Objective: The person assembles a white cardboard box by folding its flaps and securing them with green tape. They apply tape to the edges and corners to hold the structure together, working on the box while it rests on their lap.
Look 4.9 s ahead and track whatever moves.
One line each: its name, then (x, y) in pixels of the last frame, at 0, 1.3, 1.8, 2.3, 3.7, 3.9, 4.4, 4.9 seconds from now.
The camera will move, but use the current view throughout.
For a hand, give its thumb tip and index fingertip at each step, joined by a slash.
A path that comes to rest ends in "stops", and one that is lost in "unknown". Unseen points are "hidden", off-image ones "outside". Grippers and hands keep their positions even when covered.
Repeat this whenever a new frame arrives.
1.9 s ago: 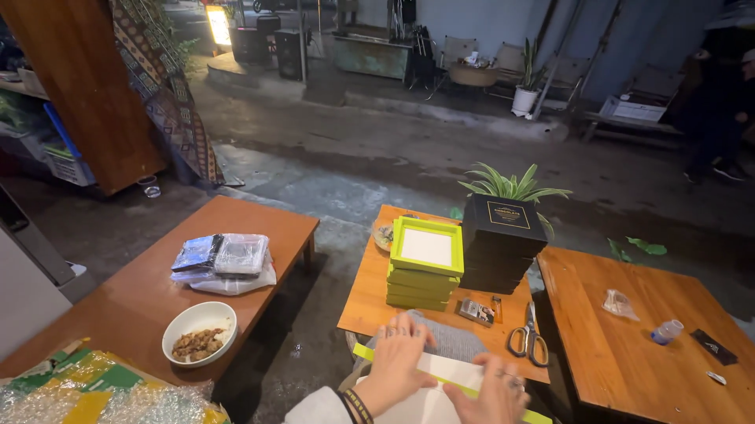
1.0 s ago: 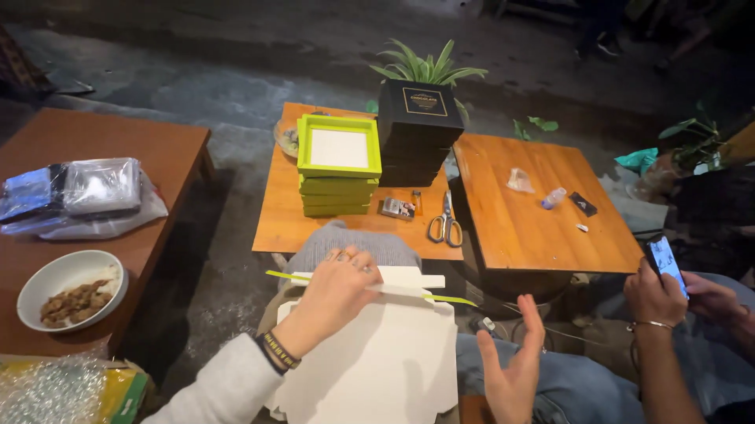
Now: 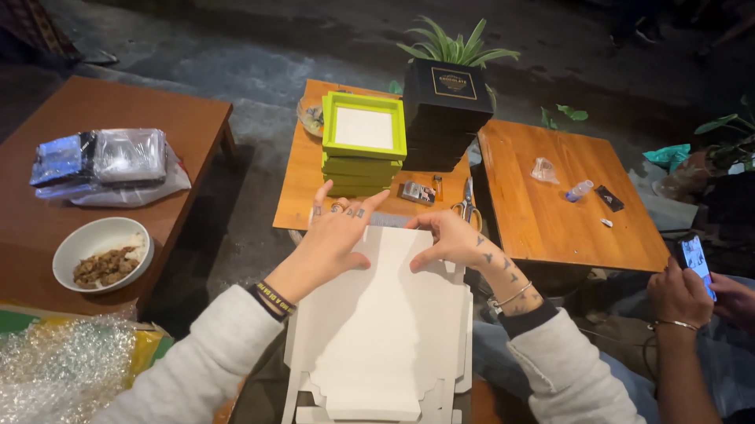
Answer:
white and green cardboard box: (380, 320) (377, 343) (378, 330) (376, 337) (379, 334) (379, 332) (376, 343) (379, 341)
left hand: (362, 265)/(383, 196) (371, 317)/(352, 261) (375, 256)/(371, 242) (374, 265)/(372, 262) (375, 258)/(374, 250) (376, 261)/(377, 247) (379, 279)/(385, 273) (378, 284)/(367, 263)
right hand: (408, 274)/(400, 238) (418, 314)/(427, 265) (408, 259)/(411, 252) (405, 264)/(394, 260) (403, 264)/(405, 258) (402, 264)/(403, 258) (401, 280)/(395, 268) (408, 286)/(411, 262)

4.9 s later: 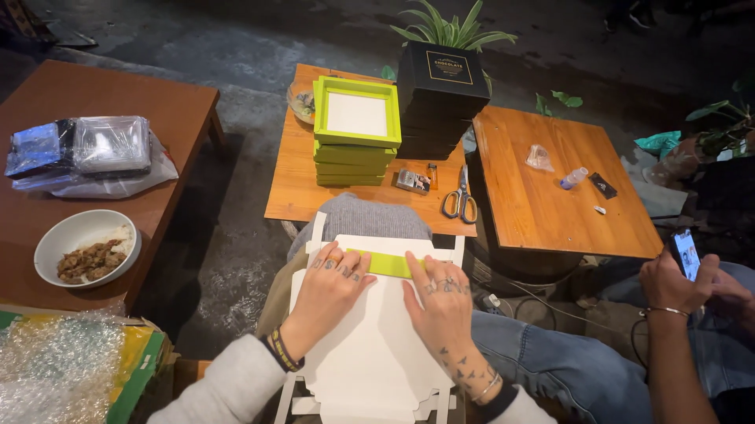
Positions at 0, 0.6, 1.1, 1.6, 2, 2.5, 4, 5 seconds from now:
white and green cardboard box: (377, 334) (378, 333) (378, 337) (377, 331) (379, 330) (379, 329) (362, 321) (370, 311)
left hand: (375, 277)/(364, 256) (381, 265)/(378, 266) (380, 261)/(364, 200) (353, 273)/(328, 198) (392, 265)/(384, 255) (340, 248)/(316, 218) (280, 311)/(286, 297) (327, 278)/(326, 241)
right hand: (406, 279)/(409, 254) (388, 263)/(396, 268) (405, 269)/(470, 194) (466, 287)/(538, 230) (486, 329)/(498, 307) (456, 339)/(462, 335) (426, 324)/(429, 312) (432, 292)/(446, 254)

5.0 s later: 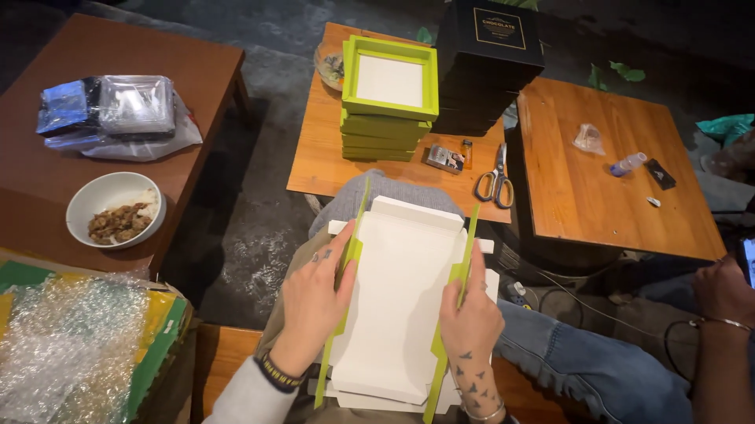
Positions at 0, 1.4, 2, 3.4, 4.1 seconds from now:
left hand: (348, 262)/(349, 222) (353, 247)/(400, 213) (350, 254)/(403, 226) (397, 235)/(394, 235) (396, 238)/(394, 238)
right hand: (461, 284)/(480, 244) (462, 277)/(470, 230) (458, 281)/(433, 238) (422, 240)/(422, 245) (417, 238)/(416, 249)

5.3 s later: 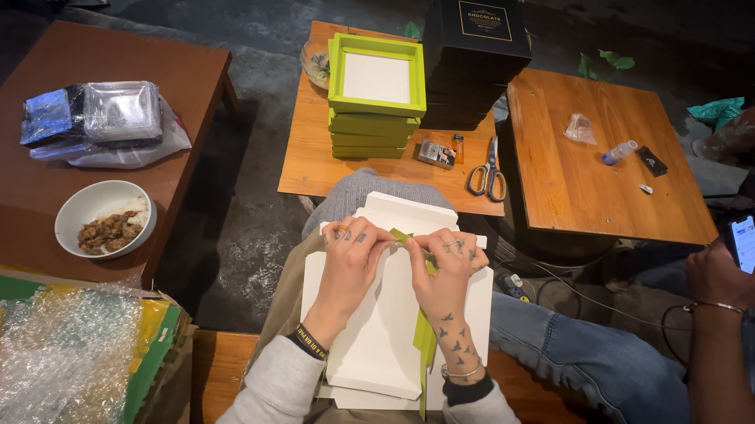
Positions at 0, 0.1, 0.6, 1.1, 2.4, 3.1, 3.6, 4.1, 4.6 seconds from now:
white and green cardboard box: (383, 302) (383, 301) (384, 301) (384, 303) (388, 312) (389, 316) (386, 324) stops
left hand: (389, 240)/(390, 243) (389, 240)/(389, 243) (389, 239)/(390, 241) (386, 244)/(387, 249) (363, 250)/(347, 255) (359, 253)/(342, 252) (352, 264)/(335, 263) (353, 273)/(341, 240) (347, 264)/(352, 262)
right hand: (409, 239)/(408, 247) (409, 241)/(407, 250) (406, 246)/(407, 248) (415, 252)/(413, 250) (448, 261)/(455, 250) (446, 264)/(457, 250) (446, 273)/(451, 260) (433, 279)/(446, 255) (434, 271)/(436, 265)

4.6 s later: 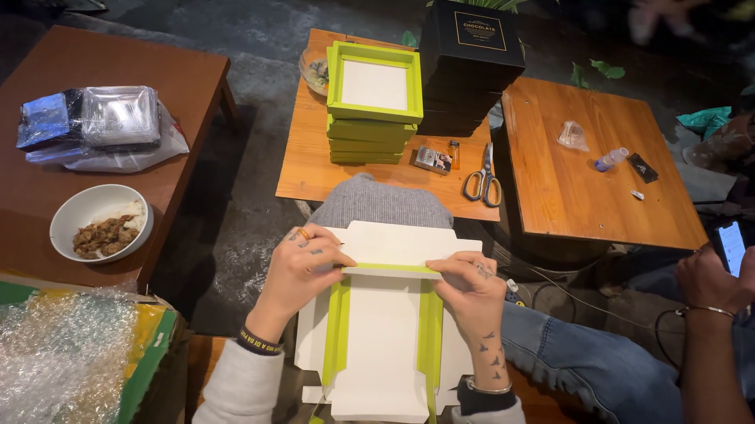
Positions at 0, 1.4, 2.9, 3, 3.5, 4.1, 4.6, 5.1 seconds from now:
white and green cardboard box: (382, 332) (387, 325) (402, 312) (401, 311) (401, 310) (402, 311) (381, 310) (368, 313)
left hand: (345, 267)/(350, 265) (348, 267)/(355, 258) (366, 266)/(377, 254) (368, 267)/(377, 254) (361, 268)/(374, 254) (353, 282)/(377, 251) (403, 242)/(410, 218) (350, 266)/(383, 252)
right hand: (431, 274)/(433, 268) (417, 262)/(416, 254) (399, 249)/(404, 251) (401, 248)/(402, 253) (389, 254)/(402, 250) (395, 253)/(409, 231) (439, 251)/(441, 240) (444, 302)/(435, 283)

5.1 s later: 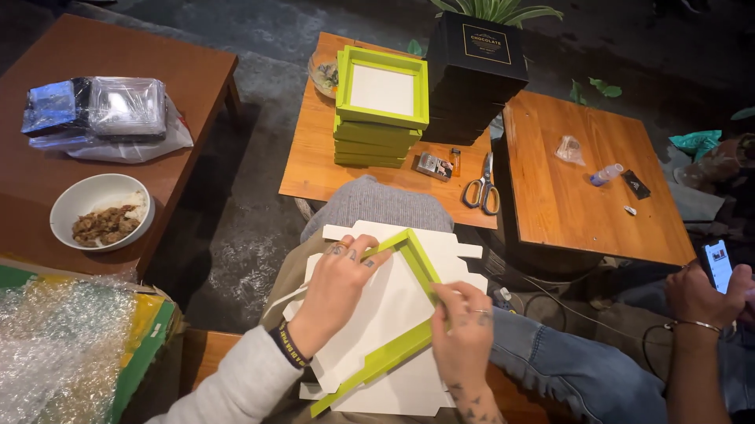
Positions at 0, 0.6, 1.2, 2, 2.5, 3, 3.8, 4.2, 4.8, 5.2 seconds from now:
white and green cardboard box: (368, 311) (373, 311) (372, 310) (373, 311) (373, 310) (373, 310) (370, 314) (382, 291) (390, 309) (389, 312)
left hand: (353, 264)/(386, 252) (380, 263)/(384, 249) (361, 261)/(376, 256) (365, 258)/(377, 258) (366, 260)/(376, 258) (362, 262)/(391, 247) (383, 261)/(382, 240) (355, 270)/(343, 219) (342, 291)/(336, 255) (342, 283)/(387, 245)
right hand: (443, 303)/(435, 284) (412, 260)/(414, 256) (417, 262)/(418, 256) (419, 259)/(417, 254) (418, 263)/(411, 252) (417, 263)/(411, 252) (423, 269)/(434, 247) (444, 276)/(449, 267) (433, 320)/(452, 290) (444, 284)/(466, 252)

